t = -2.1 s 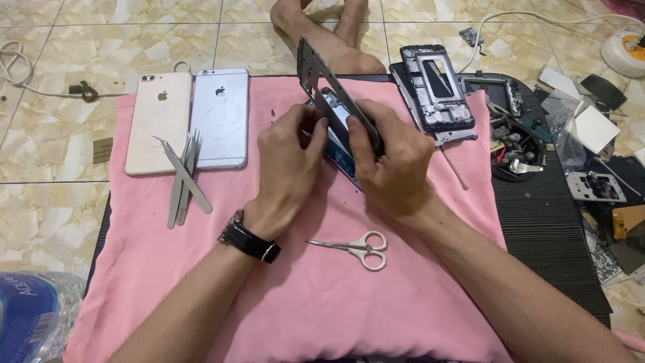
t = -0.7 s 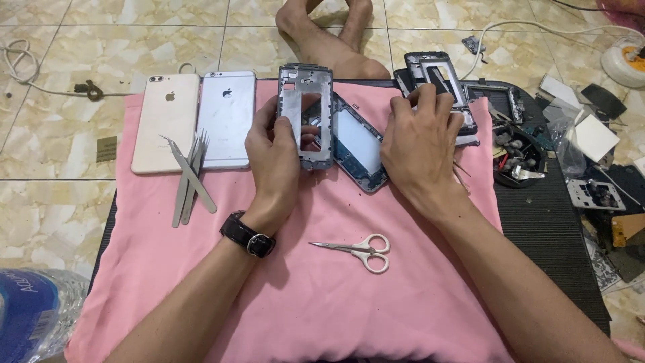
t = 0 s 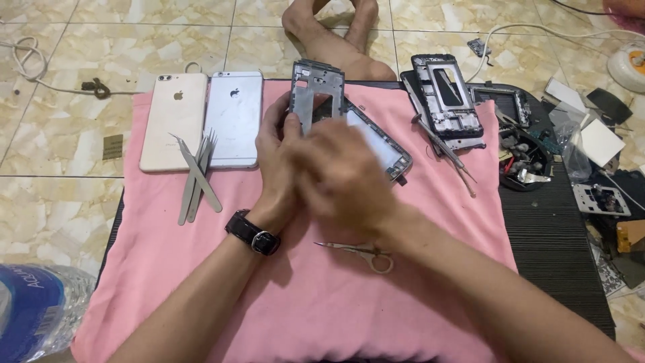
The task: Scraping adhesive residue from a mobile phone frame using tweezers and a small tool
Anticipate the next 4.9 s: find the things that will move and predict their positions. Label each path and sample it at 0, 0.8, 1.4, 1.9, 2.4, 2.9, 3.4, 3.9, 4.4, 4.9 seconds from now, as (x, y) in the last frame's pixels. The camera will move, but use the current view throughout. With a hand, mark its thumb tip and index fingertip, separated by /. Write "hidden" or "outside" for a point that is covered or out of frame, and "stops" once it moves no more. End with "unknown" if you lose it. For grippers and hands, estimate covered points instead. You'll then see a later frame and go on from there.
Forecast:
grey metal phone midframe: (316, 104) (323, 120) (320, 117) (316, 99) (332, 113) (337, 118) (340, 120) (341, 121) stops
curved-tip steel tweezers: (199, 174) (184, 154) (174, 175) (241, 133) (350, 132) (359, 119) (356, 123) (358, 125) (357, 124) (359, 129)
left hand: (303, 113)/(304, 87) (299, 120)/(301, 97) (298, 120)/(297, 95) (290, 127)/(307, 114) (307, 116)/(324, 95) (313, 116)/(309, 107) (315, 120)/(314, 111) stops
right hand: (292, 163)/(287, 152) (184, 203)/(186, 204) (186, 183)/(163, 166) (240, 148)/(231, 132) (338, 143)/(340, 122) (342, 125)/(346, 112) (341, 124)/(342, 115) (341, 125)/(347, 120) stops

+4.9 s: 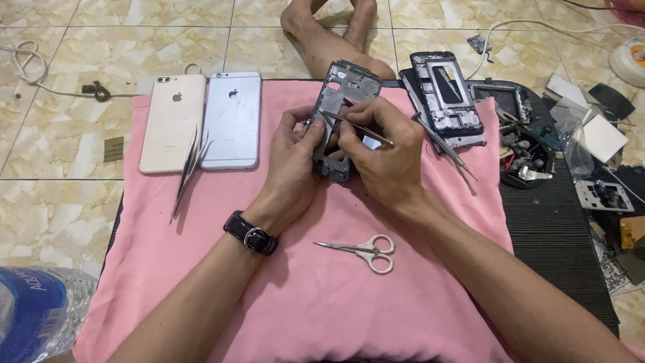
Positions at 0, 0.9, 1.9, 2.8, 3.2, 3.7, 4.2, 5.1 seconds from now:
grey metal phone midframe: (344, 120) (339, 120) (354, 141) (367, 165) (352, 144) (273, 121) (303, 137) (346, 199)
opened phone body with circuit board: (372, 142) (372, 142) (372, 142) (372, 142) (372, 142) (350, 129) (375, 93) (336, 127)
curved-tip steel tweezers: (358, 127) (352, 136) (311, 118) (389, 100) (401, 102) (378, 101) (417, 102) (391, 99)
left hand: (317, 122)/(314, 112) (312, 120)/(312, 111) (329, 138)/(337, 125) (359, 151)/(355, 124) (331, 135)/(330, 121) (252, 121)/(250, 109) (281, 127)/(275, 107) (324, 113)/(328, 98)
right hand: (338, 123)/(346, 119) (333, 129)/(338, 134) (299, 117)/(304, 116) (361, 106)/(362, 92) (378, 87)/(371, 78) (341, 156)/(361, 105) (364, 118)/(396, 82) (343, 138)/(369, 85)

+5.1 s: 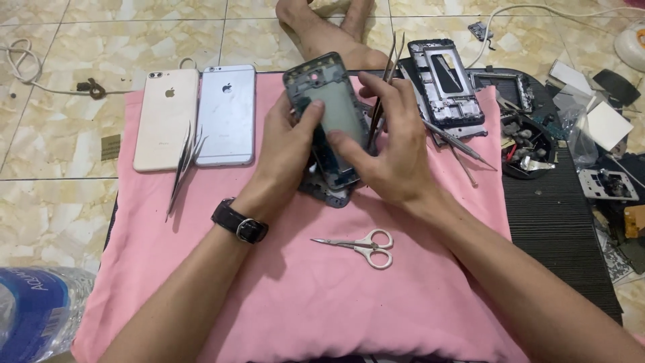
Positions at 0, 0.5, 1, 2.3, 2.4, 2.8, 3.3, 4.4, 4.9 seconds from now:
opened phone body with circuit board: (328, 121) (325, 120) (331, 121) (333, 124) (333, 123) (338, 127) (343, 132) stops
curved-tip steel tweezers: (384, 91) (412, 102) (365, 130) (360, 127) (360, 126) (379, 116) stops
left hand: (317, 107)/(321, 92) (308, 104)/(300, 82) (329, 113)/(302, 75) (329, 114)/(315, 83) (327, 115)/(317, 84) (330, 115)/(318, 81) (342, 130)/(330, 86) (343, 131)/(335, 88) (343, 133)/(335, 91)
right hand: (335, 133)/(361, 77) (393, 95)/(387, 83) (343, 129)/(351, 114) (340, 121)/(348, 109) (343, 122)/(349, 107) (355, 111)/(359, 108) (348, 118)/(360, 107) (347, 116)/(359, 114) (349, 117)/(361, 114)

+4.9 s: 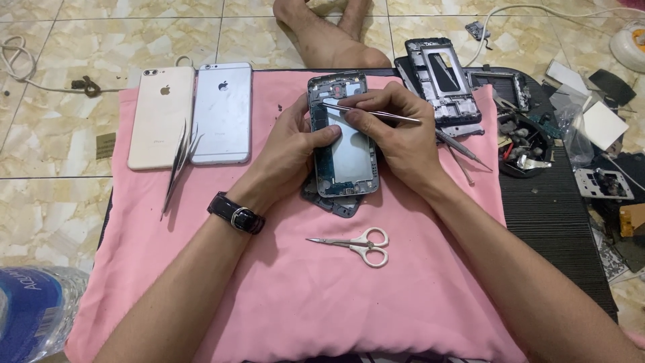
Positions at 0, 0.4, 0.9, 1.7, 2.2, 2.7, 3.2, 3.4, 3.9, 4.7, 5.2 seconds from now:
opened phone body with circuit board: (343, 134) (342, 135) (343, 135) (343, 137) (340, 133) (336, 135) (336, 139) stops
curved-tip steel tweezers: (373, 113) (371, 115) (373, 112) (374, 112) (365, 122) (356, 134) (372, 126) (370, 123) (364, 133) (370, 122) (360, 135)
left hand: (341, 131)/(333, 90) (341, 131)/(333, 91) (346, 132)/(337, 92) (344, 133)/(335, 94) (340, 131)/(332, 93) (334, 129)/(323, 84) (333, 121)/(326, 82) (327, 117)/(324, 83) (325, 121)/(323, 92) stops
right hand: (348, 115)/(360, 112) (344, 118)/(358, 111) (346, 110)/(359, 113) (347, 111)/(361, 109) (341, 121)/(351, 120) (331, 124)/(341, 135) (346, 122)/(347, 112) (340, 120)/(346, 109) (335, 124)/(342, 123) (336, 117)/(345, 112) (334, 122)/(337, 130)

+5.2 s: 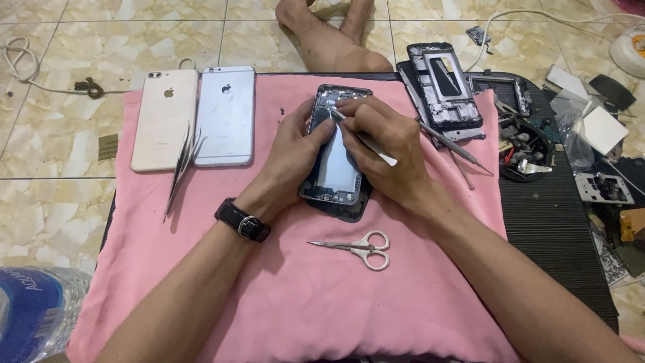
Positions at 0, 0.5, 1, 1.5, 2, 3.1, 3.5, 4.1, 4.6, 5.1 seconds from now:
curved-tip steel tweezers: (364, 137) (373, 127) (364, 137) (378, 122) (375, 124) (368, 128) (374, 120) (365, 133) (373, 122) (365, 131)
right hand: (338, 125)/(342, 132) (341, 121)/(349, 118) (338, 125)/(345, 132) (347, 114)/(358, 116) (342, 118)/(351, 114) (333, 118)/(344, 116) (340, 110)/(349, 108) (330, 121)/(341, 123) (339, 112)/(349, 109) (327, 120)/(339, 120)

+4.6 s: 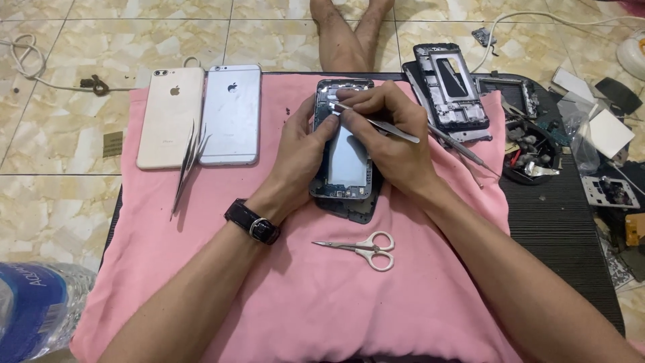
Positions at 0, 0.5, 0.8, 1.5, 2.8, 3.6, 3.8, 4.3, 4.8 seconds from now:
curved-tip steel tweezers: (378, 122) (370, 131) (364, 132) (378, 121) (371, 129) (375, 123) stops
right hand: (344, 112)/(354, 110) (331, 120)/(344, 120) (337, 120)/(343, 126) (342, 111)/(353, 112) (341, 115)/(346, 120) (340, 113)/(349, 110) (339, 113)/(348, 111) (345, 111)/(351, 113) (339, 114)/(350, 112)

